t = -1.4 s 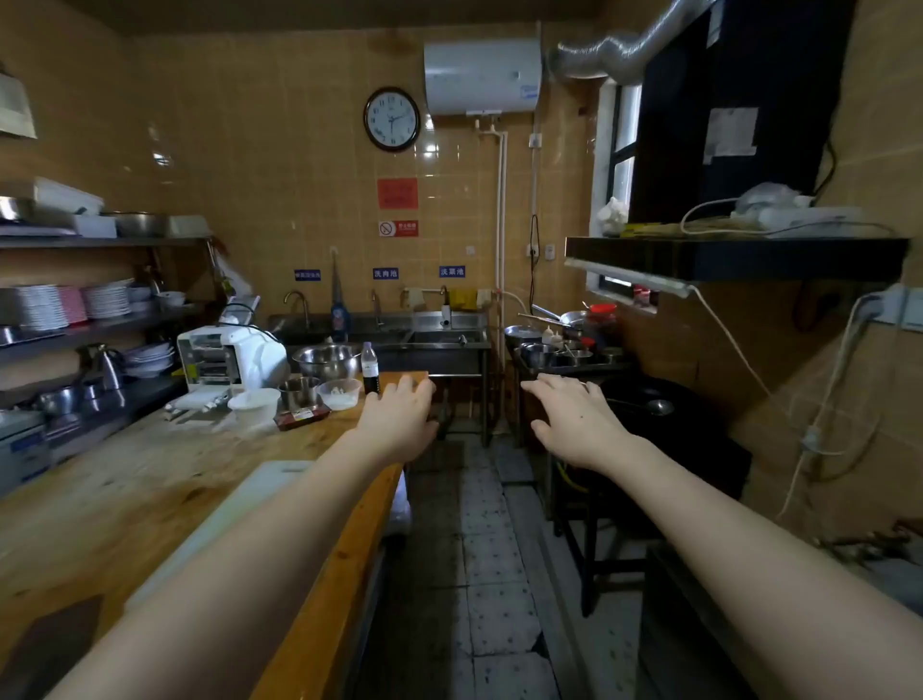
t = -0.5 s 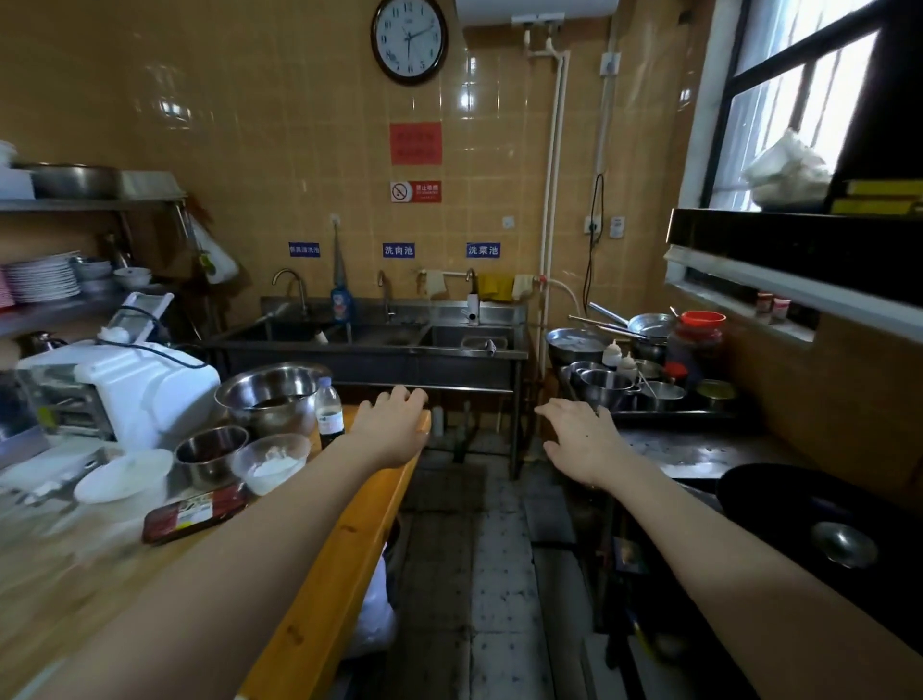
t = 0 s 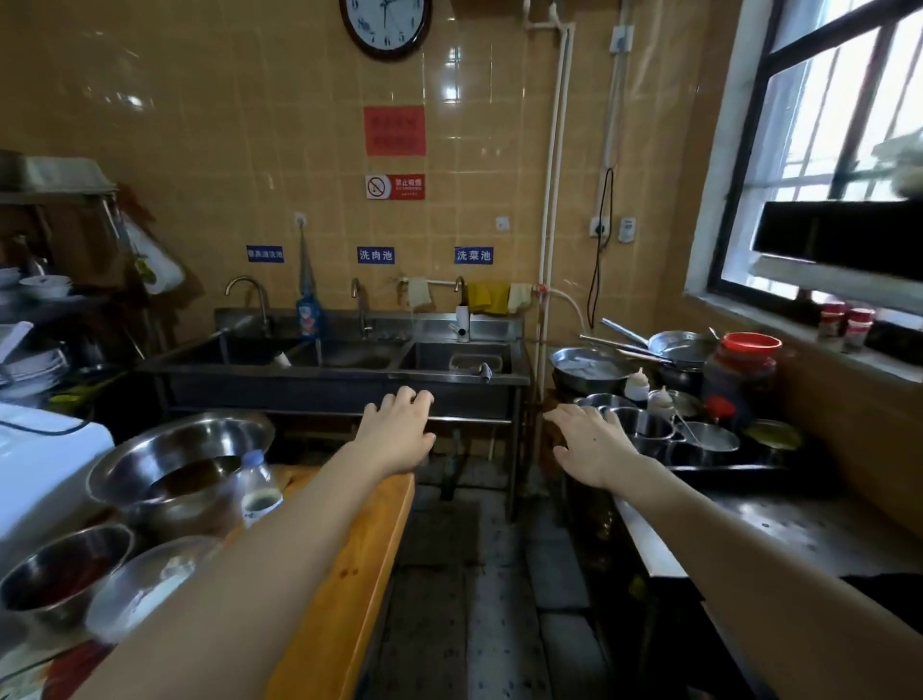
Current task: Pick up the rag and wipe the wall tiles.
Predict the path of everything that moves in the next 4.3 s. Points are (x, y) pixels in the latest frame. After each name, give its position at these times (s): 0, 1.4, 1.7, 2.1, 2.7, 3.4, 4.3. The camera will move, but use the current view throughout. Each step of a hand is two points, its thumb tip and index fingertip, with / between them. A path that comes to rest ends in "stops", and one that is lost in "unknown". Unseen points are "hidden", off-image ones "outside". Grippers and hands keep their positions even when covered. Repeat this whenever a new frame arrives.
gray rag: (485, 372) (485, 372) (485, 372) (478, 368) (478, 375) (550, 365) (732, 420)
left hand: (432, 431)/(430, 394) (450, 339)/(447, 330) (448, 344)/(446, 337) (444, 349)/(445, 346) (450, 349)/(451, 348) (520, 347)/(525, 344) (676, 389)/(692, 386)
right hand: (559, 444)/(544, 409) (516, 338)/(511, 328) (502, 344)/(497, 335) (483, 363)/(483, 357) (485, 367)/(480, 367) (550, 361)/(546, 357) (715, 414)/(718, 411)

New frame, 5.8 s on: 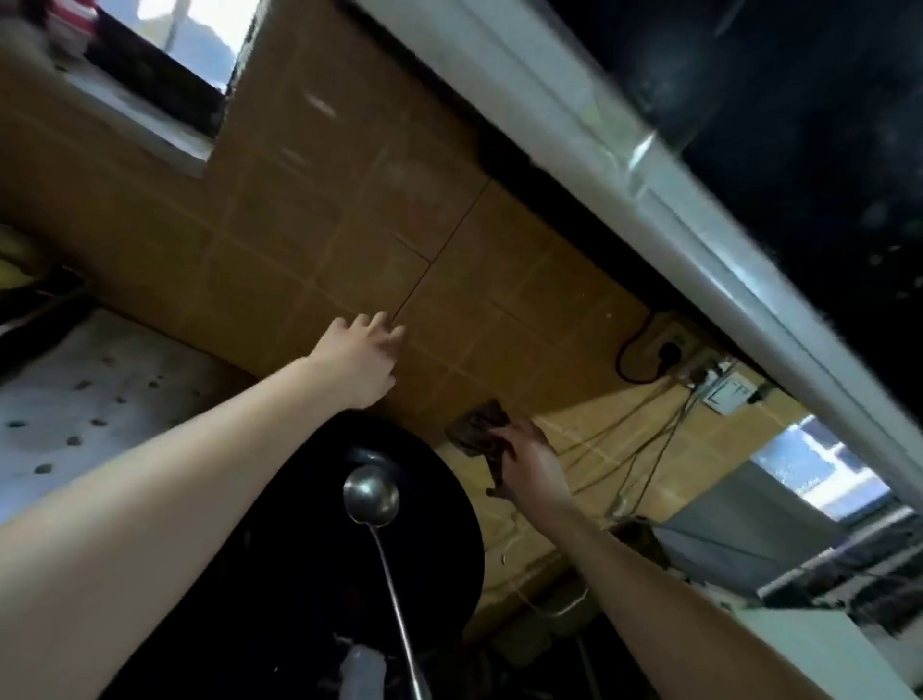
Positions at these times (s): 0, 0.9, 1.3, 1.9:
gray rag: (479, 432) (532, 264) (444, 327) (432, 269)
left hand: (396, 362)/(402, 317) (387, 335)/(385, 302) (399, 335)/(400, 297) (358, 334)/(357, 299)
right hand: (508, 445)/(486, 431) (541, 285)/(546, 259) (464, 350)/(446, 323) (453, 311)/(438, 266)

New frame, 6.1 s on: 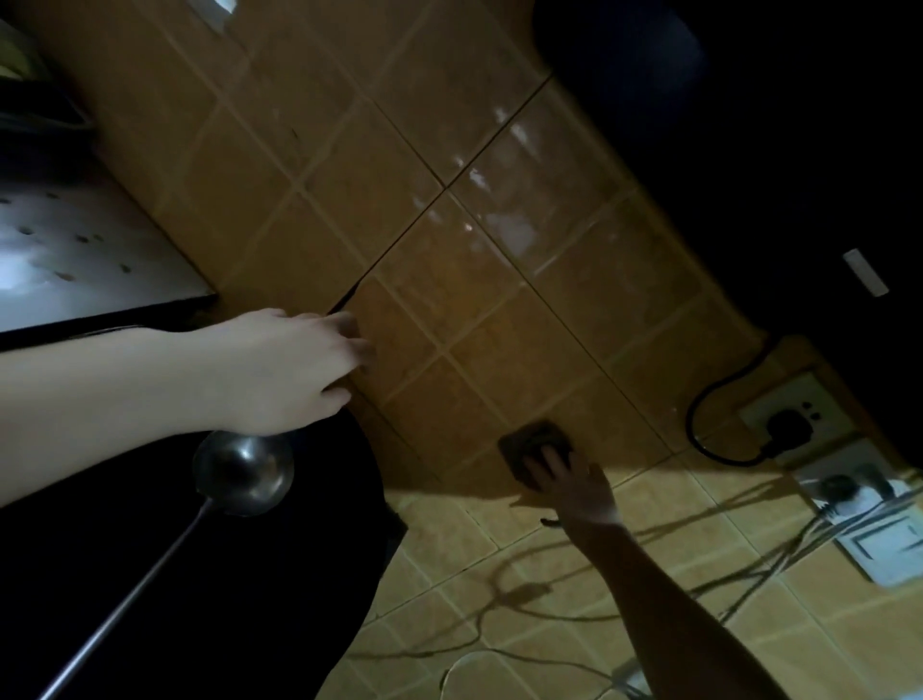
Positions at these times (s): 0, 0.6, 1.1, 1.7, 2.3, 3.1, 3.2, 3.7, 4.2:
gray rag: hidden hidden (415, 171) (333, 198) (402, 336) (413, 368) (398, 354) (313, 279) (287, 298)

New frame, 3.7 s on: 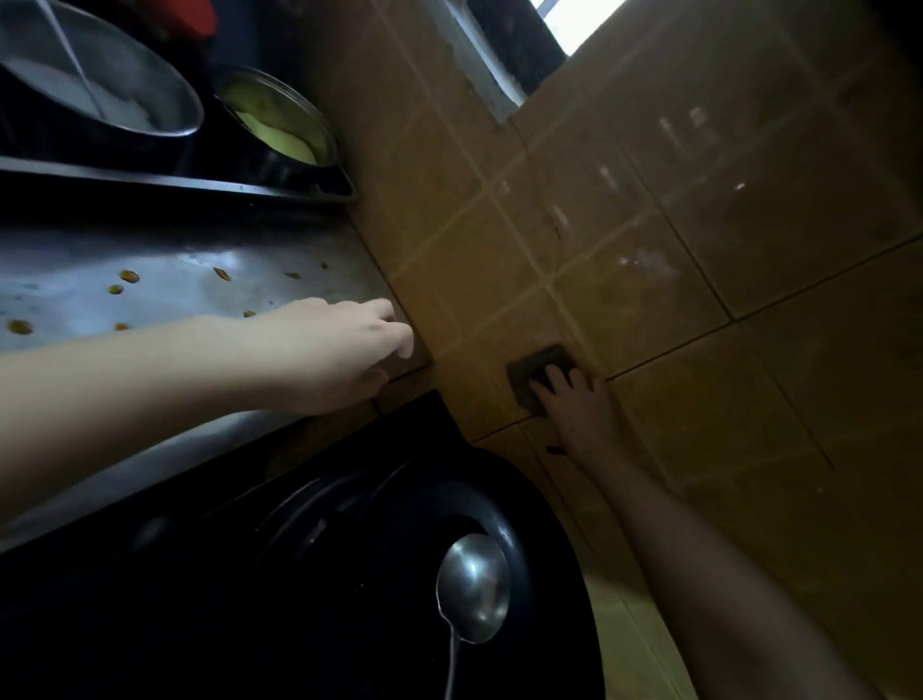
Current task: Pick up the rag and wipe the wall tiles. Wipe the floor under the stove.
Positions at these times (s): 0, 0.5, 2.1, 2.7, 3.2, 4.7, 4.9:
gray rag: (539, 377) (504, 385) (834, 630) outside outside outside outside
left hand: (398, 368)/(416, 349) (393, 361)/(414, 344) (585, 619)/(592, 570) outside outside outside outside
right hand: (548, 448)/(533, 375) (524, 441)/(502, 388) outside/(858, 674) outside outside outside outside

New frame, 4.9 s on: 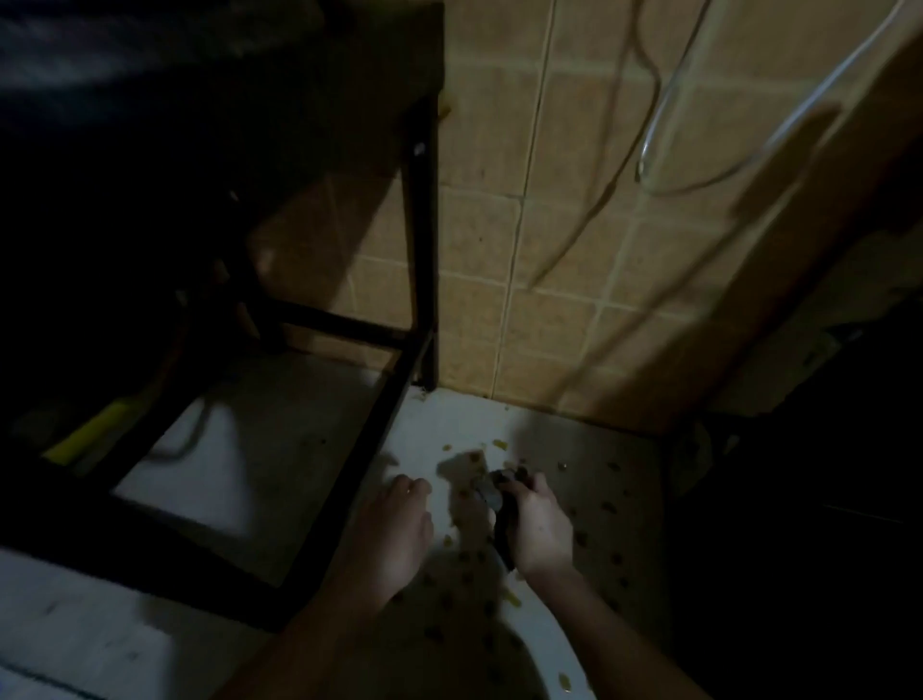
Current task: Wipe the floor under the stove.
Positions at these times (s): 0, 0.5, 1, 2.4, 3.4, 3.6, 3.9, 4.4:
gray rag: (500, 498) (464, 464) (447, 449) (495, 487) (525, 503) (477, 497) (454, 527) (604, 557)
left hand: (430, 506)/(433, 489) (420, 503)/(421, 479) (423, 509)/(419, 489) (445, 523)/(444, 505) (429, 531)/(429, 511) (413, 542)/(419, 526) (409, 543)/(414, 526) (433, 541)/(439, 519)
right hand: (507, 514)/(496, 476) (469, 486)/(467, 458) (437, 489)/(444, 448) (483, 532)/(492, 493) (525, 519)/(522, 505) (475, 521)/(474, 501) (463, 582)/(456, 533) (618, 585)/(612, 559)

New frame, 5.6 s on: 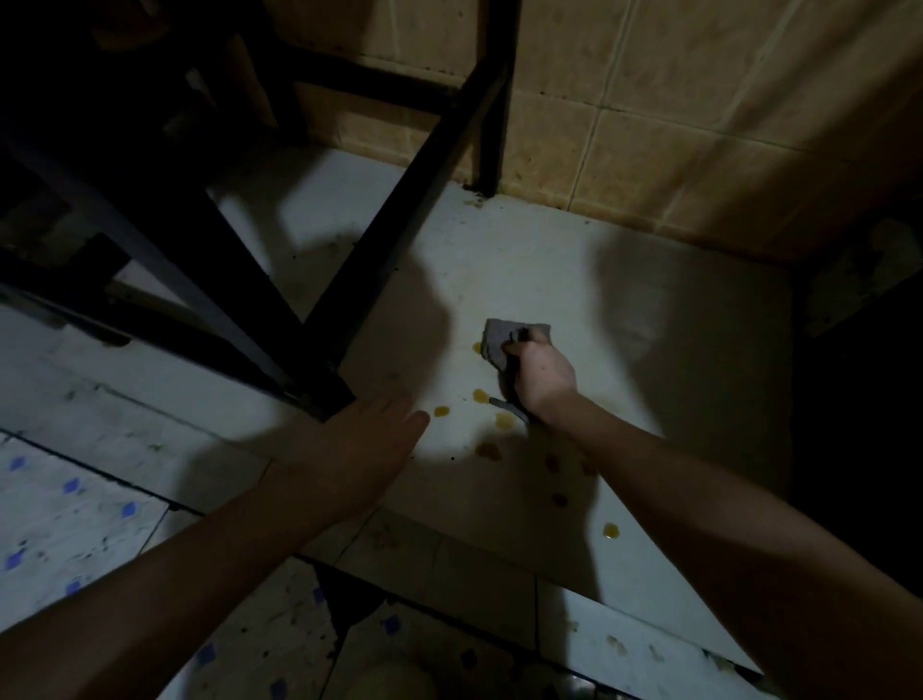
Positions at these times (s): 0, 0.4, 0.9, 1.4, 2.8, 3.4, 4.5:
gray rag: (512, 346) (453, 400) (508, 405) (545, 433) (722, 481) (597, 469) (500, 492)
left hand: (399, 441)/(418, 412) (386, 446)/(391, 447) (371, 488)/(402, 444) (428, 466)/(454, 428) (509, 460)/(530, 430) (508, 459)/(526, 428) (438, 451)/(458, 416)
right hand: (518, 363)/(507, 348) (471, 422)/(445, 410) (526, 427)/(507, 409) (550, 458)/(536, 435) (718, 479)/(741, 462) (595, 526)/(599, 464) (526, 584)/(509, 522)

